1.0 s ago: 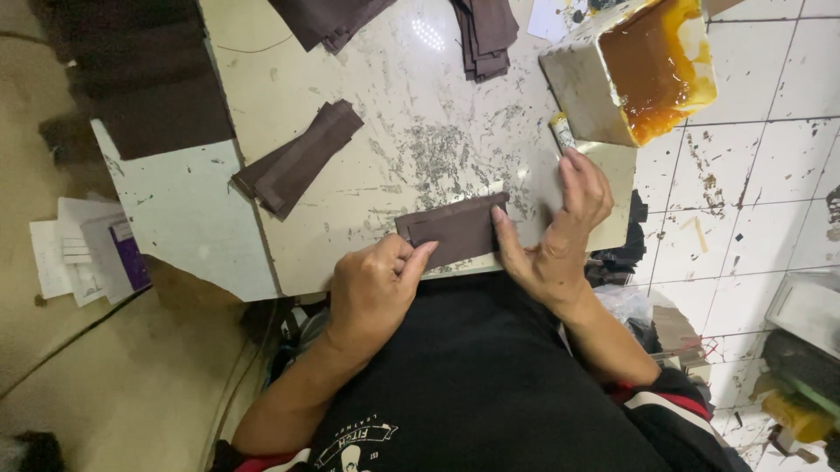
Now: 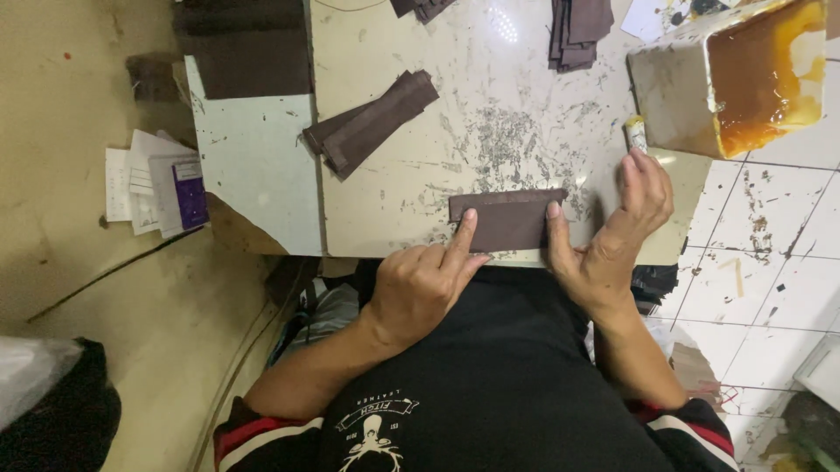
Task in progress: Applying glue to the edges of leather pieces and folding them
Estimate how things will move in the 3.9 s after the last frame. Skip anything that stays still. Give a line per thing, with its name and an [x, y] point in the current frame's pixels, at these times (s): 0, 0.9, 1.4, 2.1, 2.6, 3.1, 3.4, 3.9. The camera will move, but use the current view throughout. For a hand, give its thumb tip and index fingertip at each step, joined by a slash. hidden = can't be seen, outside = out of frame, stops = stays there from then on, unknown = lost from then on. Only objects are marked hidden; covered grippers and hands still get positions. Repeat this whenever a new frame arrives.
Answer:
small stack of brown rectangular leather pieces: [507, 220] [508, 224] [508, 223] [499, 229] [498, 232] [511, 254] [490, 240] [482, 179]
white glue applicator stick: [637, 138] [637, 139] [622, 146] [622, 146] [726, 173] [814, 89] [779, 70] [816, 91]
left hand: [482, 253]/[475, 215] [481, 257]/[475, 219] [487, 253]/[477, 211] [447, 244]/[434, 219] [469, 231]/[455, 191] [474, 252]/[482, 232] [505, 206]/[514, 171] [500, 131]/[501, 88]
right hand: [554, 199]/[629, 157] [557, 199]/[625, 158] [533, 198]/[595, 155] [594, 185]/[649, 156] [725, 202]/[728, 189] [836, 99]/outside [807, 80]/[809, 38] outside

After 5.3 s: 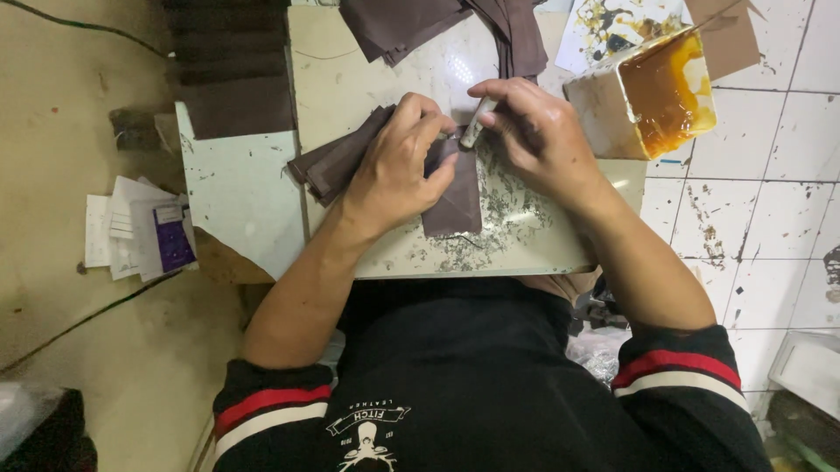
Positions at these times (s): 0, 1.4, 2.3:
white glue applicator stick: [478, 121] [521, 162] [492, 209]
right hand: [480, 117]/[472, 92] [520, 167]/[514, 143] [495, 206]/[481, 191]

